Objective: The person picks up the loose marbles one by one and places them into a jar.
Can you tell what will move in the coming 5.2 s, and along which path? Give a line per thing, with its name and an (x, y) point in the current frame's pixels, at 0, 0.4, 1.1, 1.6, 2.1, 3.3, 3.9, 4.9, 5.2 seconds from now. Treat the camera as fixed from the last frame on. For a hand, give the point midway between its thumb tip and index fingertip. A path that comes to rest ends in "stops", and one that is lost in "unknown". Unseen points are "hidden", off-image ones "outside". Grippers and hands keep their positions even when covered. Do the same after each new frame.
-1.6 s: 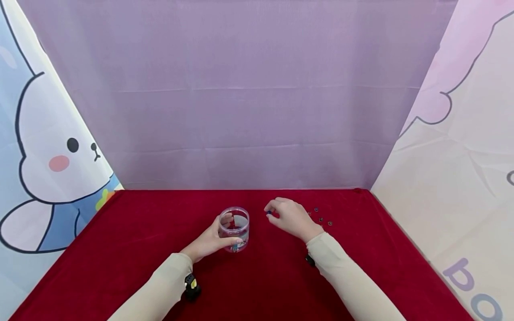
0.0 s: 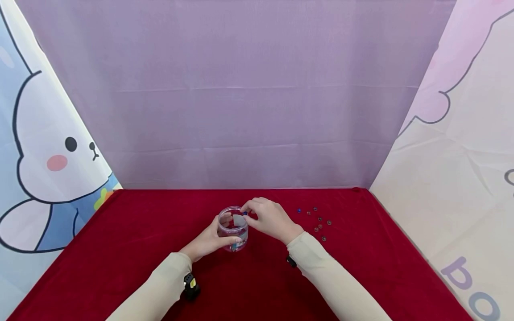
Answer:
right hand: (242, 217) (240, 218) (247, 217) (255, 214) (264, 212) (277, 221) stops

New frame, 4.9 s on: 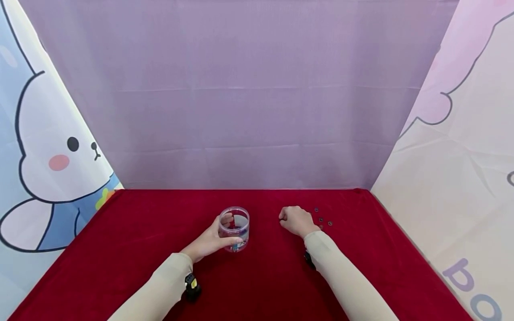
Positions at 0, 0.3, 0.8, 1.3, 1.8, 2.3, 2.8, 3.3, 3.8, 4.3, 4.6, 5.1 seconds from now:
dark glass marble: (281, 219) (280, 219) (278, 216) (275, 214) (272, 212) (265, 211) (258, 210) (251, 211) (245, 213) (242, 214) hidden hidden
right hand: (279, 222) (278, 222) (276, 219) (273, 216) (270, 215) (263, 213) (255, 212) (247, 213) (242, 215) (239, 217) (241, 217) (248, 217)

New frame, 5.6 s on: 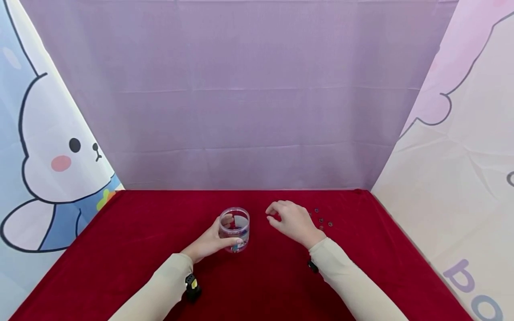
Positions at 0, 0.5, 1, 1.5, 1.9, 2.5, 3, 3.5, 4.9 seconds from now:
greenish glass marble: (325, 240) (325, 240) (325, 240) (325, 240) (325, 240) (324, 240) (325, 239) (320, 235) (292, 223)
right hand: (266, 218) (286, 221) (305, 225) (318, 234) (322, 240) (322, 243) (323, 242) (318, 238) (291, 225)

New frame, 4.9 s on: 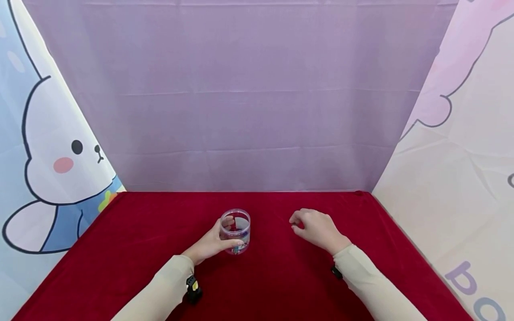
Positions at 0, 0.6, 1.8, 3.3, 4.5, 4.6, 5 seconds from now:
greenish glass marble: (292, 225) (279, 219) (252, 215) (244, 218) hidden hidden hidden
right hand: (291, 227) (277, 221) (250, 217) (241, 221) (265, 224) (268, 225) (278, 227)

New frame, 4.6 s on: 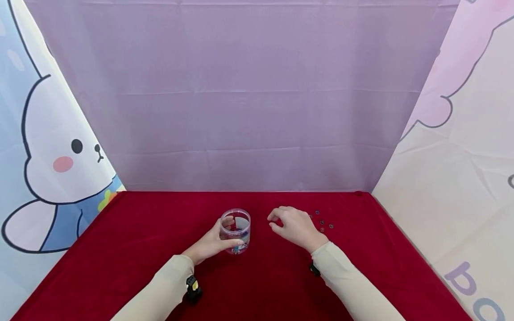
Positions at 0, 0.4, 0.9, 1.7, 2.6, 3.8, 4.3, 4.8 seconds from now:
right hand: (268, 225) (278, 227) (294, 227) (314, 225) (317, 233) stops

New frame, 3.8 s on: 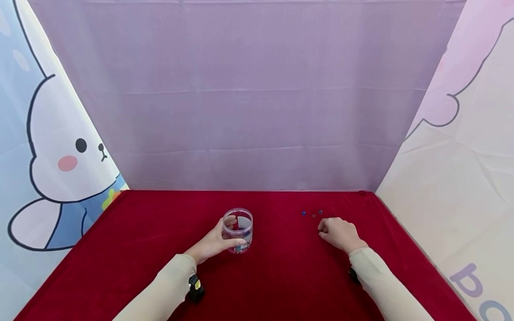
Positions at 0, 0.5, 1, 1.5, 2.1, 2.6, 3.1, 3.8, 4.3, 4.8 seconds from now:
clear tinted glass marble: (320, 232) (322, 231) (319, 228) (314, 226) (308, 222) (301, 220) (292, 218) (278, 214) (268, 214) (259, 213)
right hand: (319, 234) (320, 234) (319, 231) (313, 227) (306, 225) (299, 223) (291, 220) (276, 217) (267, 217) (256, 216)

